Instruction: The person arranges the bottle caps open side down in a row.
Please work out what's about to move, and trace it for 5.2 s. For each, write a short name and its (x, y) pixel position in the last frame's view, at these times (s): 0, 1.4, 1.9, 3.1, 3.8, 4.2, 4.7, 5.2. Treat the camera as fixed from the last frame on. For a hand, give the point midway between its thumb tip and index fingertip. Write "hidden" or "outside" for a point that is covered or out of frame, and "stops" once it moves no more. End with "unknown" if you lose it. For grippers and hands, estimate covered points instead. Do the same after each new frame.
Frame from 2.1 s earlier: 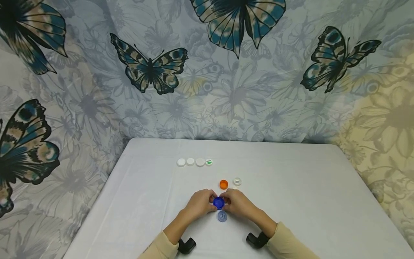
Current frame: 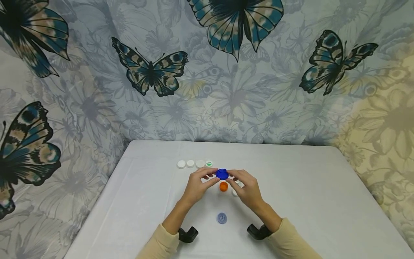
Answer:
dark blue bottle cap: (222, 174) (222, 175) (205, 202) (197, 214) (209, 201) (215, 195) (216, 187) (219, 178)
left hand: (225, 175) (224, 173) (227, 180) (211, 177) (213, 183) (218, 195) (219, 187) (221, 178)
right hand: (233, 177) (231, 178) (229, 182) (206, 221) (218, 209) (224, 203) (223, 192) (227, 182)

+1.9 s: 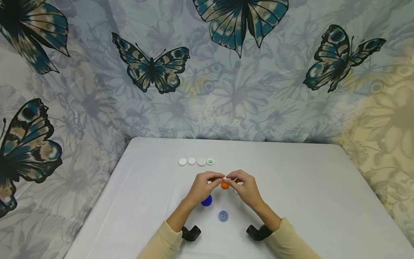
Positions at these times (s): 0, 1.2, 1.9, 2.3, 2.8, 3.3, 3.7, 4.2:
dark blue bottle cap: (206, 200) (198, 212) (211, 199) (217, 193) (217, 185) (221, 176) stops
left hand: (229, 178) (213, 175) (215, 181) (220, 193) (221, 185) (223, 176) stops
right hand: (231, 180) (208, 219) (220, 207) (225, 201) (225, 190) (229, 180) (231, 176) (231, 175)

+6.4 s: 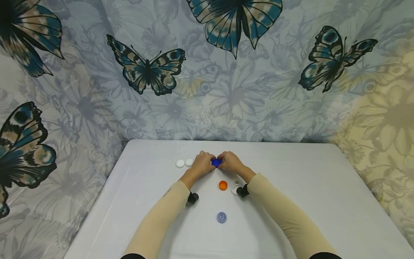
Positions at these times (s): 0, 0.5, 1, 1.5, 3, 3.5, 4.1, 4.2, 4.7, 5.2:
left hand: (222, 163) (222, 167) (227, 183) (227, 187) (227, 180) (227, 178) (226, 178) (226, 178) (226, 177) (228, 180)
right hand: (224, 164) (230, 165) (231, 184) (231, 187) (230, 181) stops

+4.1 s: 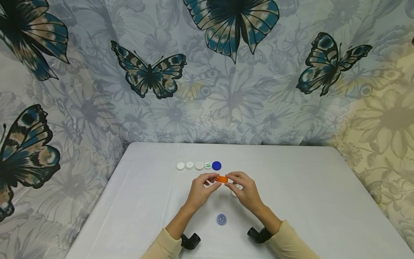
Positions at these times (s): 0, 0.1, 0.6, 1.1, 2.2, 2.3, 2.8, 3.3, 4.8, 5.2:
orange bottle cap: (223, 179) (223, 179) (223, 181) (223, 181) (226, 177) (226, 175) (227, 166) stops
left hand: (226, 179) (226, 179) (226, 179) (228, 182) (231, 178) (231, 176) (232, 167) (231, 164) (225, 221) (227, 223)
right hand: (231, 181) (231, 181) (229, 183) (230, 182) (232, 178) (233, 177) (234, 167) (232, 164) (233, 216) (230, 222)

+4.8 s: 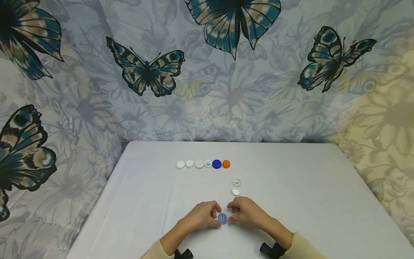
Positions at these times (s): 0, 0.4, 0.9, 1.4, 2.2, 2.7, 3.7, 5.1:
translucent light blue bottle cap: (222, 218) (223, 219) (223, 218) (224, 211) (226, 185) (225, 174) (224, 172) (225, 176)
left hand: (226, 221) (227, 222) (227, 221) (229, 213) (232, 185) (230, 174) (229, 173) (230, 177)
right hand: (234, 216) (231, 221) (230, 220) (232, 213) (233, 185) (232, 174) (234, 174) (232, 178)

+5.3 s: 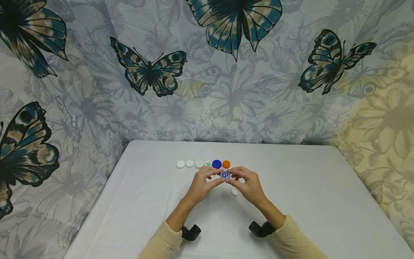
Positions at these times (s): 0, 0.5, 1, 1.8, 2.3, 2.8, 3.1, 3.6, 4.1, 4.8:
translucent light blue bottle cap: (225, 175) (227, 172) (233, 162) (235, 164) stops
left hand: (230, 177) (232, 173) (238, 163) (241, 165) (238, 168) (240, 182) stops
right hand: (232, 177) (234, 173) (240, 163) (242, 166) (247, 169) (246, 184) (244, 184) stops

